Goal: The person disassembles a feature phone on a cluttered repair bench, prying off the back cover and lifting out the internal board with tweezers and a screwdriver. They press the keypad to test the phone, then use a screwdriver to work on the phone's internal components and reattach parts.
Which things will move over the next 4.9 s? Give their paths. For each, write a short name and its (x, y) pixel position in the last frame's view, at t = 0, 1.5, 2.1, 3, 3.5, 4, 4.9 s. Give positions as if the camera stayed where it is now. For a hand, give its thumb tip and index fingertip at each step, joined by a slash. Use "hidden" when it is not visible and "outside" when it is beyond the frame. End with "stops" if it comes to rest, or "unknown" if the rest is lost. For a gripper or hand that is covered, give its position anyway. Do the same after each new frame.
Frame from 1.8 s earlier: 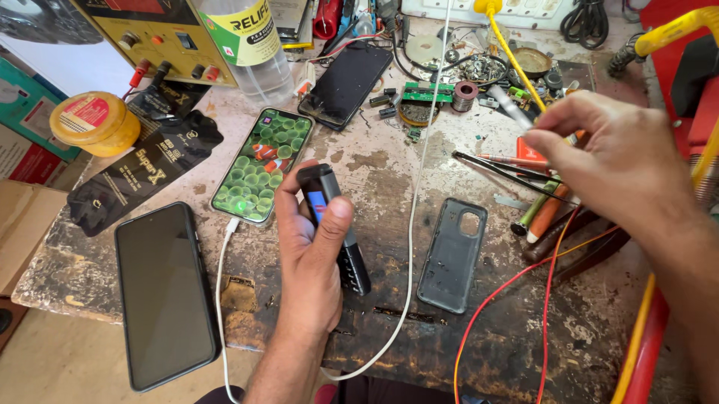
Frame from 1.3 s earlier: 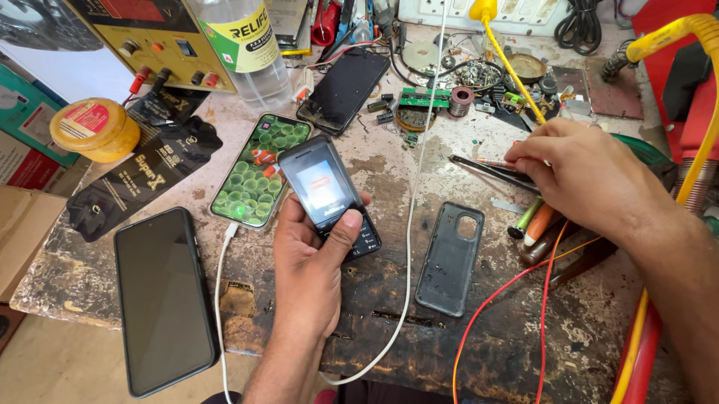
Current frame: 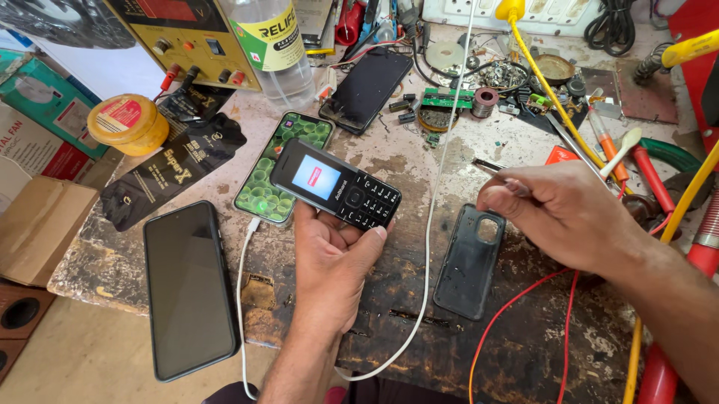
black keypad feature phone: (336, 186) (336, 197) (350, 198) (355, 205) (358, 218) (380, 248) (430, 295)
orange and silver precision screwdriver: (513, 187) (500, 199) (470, 257) (461, 211) (463, 200) (478, 170) (451, 214)
left hand: (380, 231)/(336, 179) (390, 232)/(344, 187) (398, 236)/(356, 182) (384, 224)/(359, 186) (392, 229)/(365, 207) (370, 233)/(396, 210) (443, 282)/(438, 215)
right hand: (491, 196)/(486, 208) (475, 211)/(482, 195) (460, 280)/(455, 265) (457, 230)/(460, 211) (468, 222)/(463, 221) (481, 198)/(466, 207) (459, 234)/(455, 216)

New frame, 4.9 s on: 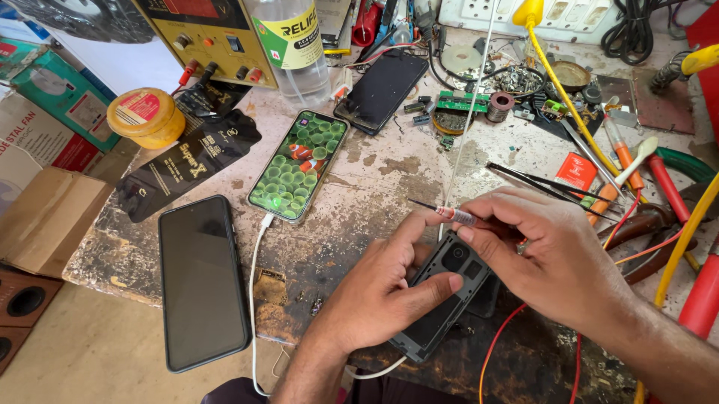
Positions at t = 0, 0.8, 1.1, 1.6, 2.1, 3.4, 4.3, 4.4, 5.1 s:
orange and silver precision screwdriver: (463, 217) (549, 191) (533, 208) (527, 224) (536, 212) (496, 241) (484, 244) (510, 239) (493, 240)
left hand: (453, 284)/(449, 217) (453, 277)/(444, 215) (458, 280)/(455, 224) (458, 284)/(461, 226) (459, 287)/(462, 232) (460, 293)/(469, 243) (466, 297)/(471, 252) stops
right hand: (470, 237)/(466, 219) (565, 182)/(619, 128) (554, 200)/(590, 162) (519, 231)/(538, 184) (520, 222)/(562, 147) (507, 269)/(493, 215) (495, 261)/(500, 202) (491, 253)/(499, 183) (488, 251)/(492, 191)

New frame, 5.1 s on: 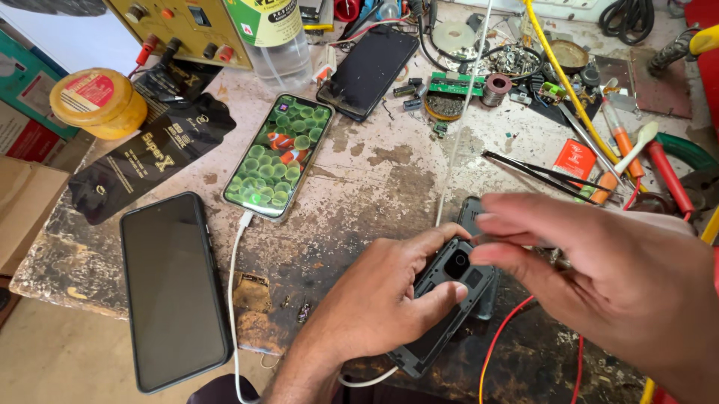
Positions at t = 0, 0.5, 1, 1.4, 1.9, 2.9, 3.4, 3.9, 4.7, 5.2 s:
black keypad feature phone: (442, 306) (438, 304) (408, 263) (407, 273) (425, 306) (425, 313) (426, 312) (426, 307) (424, 308) (418, 302)
orange and silver precision screwdriver: (494, 239) (528, 227) (470, 226) (453, 249) (478, 213) (560, 216) (482, 241) (515, 224) (506, 226) (517, 208)
left hand: (460, 294)/(465, 244) (460, 289)/(459, 232) (413, 233)/(408, 189) (428, 244)/(396, 195) (457, 287)/(441, 233) (453, 292)/(453, 248) (455, 288)/(448, 246) (448, 274)/(438, 237) (448, 276)/(439, 239) (440, 267)/(430, 232)
right hand: (487, 249)/(494, 186) (483, 240)/(501, 157) (471, 249)/(467, 237) (454, 265)/(456, 248) (459, 239)/(451, 234) (550, 215)/(633, 122) (488, 255)/(508, 226) (495, 233)/(514, 161) (480, 235)/(505, 168) (501, 213)/(534, 137)

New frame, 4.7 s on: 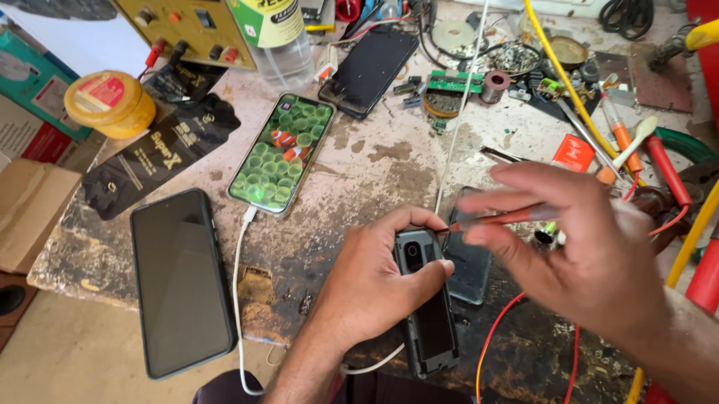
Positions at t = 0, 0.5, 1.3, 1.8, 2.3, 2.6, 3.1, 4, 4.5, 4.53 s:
black keypad feature phone: (425, 301) (419, 295) (385, 235) (412, 243) (415, 245) (416, 246) (419, 257) stops
orange and silver precision screwdriver: (503, 219) (514, 201) (468, 250) (482, 209) (494, 218) (540, 205) (505, 220) (472, 234) (514, 202) (518, 199)
left hand: (448, 269)/(439, 233) (440, 261)/(431, 227) (378, 212)/(349, 175) (415, 245)/(380, 184) (419, 246)/(382, 186) (418, 243)/(367, 213) (417, 246)/(378, 234) (411, 243)/(381, 242) stops
right hand: (479, 228)/(502, 162) (499, 206)/(530, 131) (454, 266)/(470, 255) (454, 232)/(451, 226) (458, 240)/(453, 221) (543, 161)/(505, 131) (541, 213)/(588, 193) (467, 251)/(498, 221) (501, 197)/(525, 171) (509, 194)/(536, 165)

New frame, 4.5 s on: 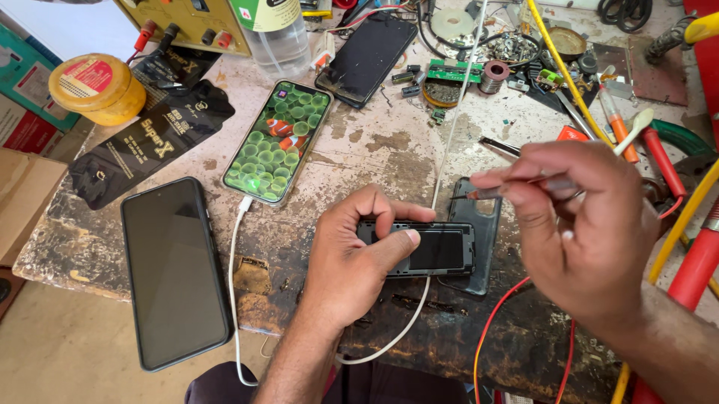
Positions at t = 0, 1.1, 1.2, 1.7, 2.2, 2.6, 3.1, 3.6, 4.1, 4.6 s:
left hand: (411, 238)/(381, 238) (412, 240)/(380, 239) (413, 239)/(380, 239) (412, 240)/(379, 239) (414, 239)/(397, 231) (421, 241)/(430, 219) stops
right hand: (507, 185)/(535, 156) (517, 168)/(550, 126) (520, 169)/(554, 127) (524, 168)/(558, 124) (514, 173)/(545, 131) (512, 175)/(545, 134) (511, 180)/(543, 142) (510, 178)/(542, 142) (507, 179)/(541, 141) (491, 192)/(526, 152)

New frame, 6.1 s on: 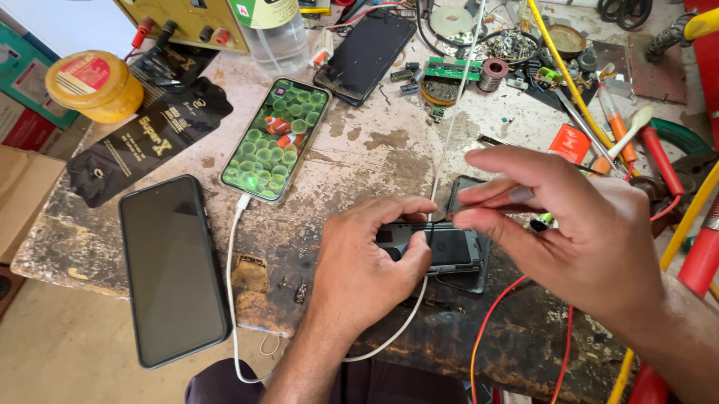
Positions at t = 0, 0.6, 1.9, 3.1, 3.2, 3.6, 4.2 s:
black keypad feature phone: (424, 248) (392, 191) (420, 255) (425, 277) (425, 279) (425, 284) (425, 285)
orange and silver precision screwdriver: (489, 205) (545, 119) (494, 176) (537, 174) (560, 166) (525, 205) (511, 215)
left hand: (417, 239)/(426, 206) (370, 183)/(369, 158) (431, 268)/(430, 183) (447, 272)/(450, 207) (445, 273)/(451, 210) (446, 274)/(452, 221) (445, 267)/(439, 217)
right hand: (470, 208)/(478, 141) (514, 154)/(502, 134) (469, 199)/(463, 192) (521, 167)/(520, 110) (547, 170)/(587, 91) (540, 203)/(607, 175) (471, 220)/(519, 161)

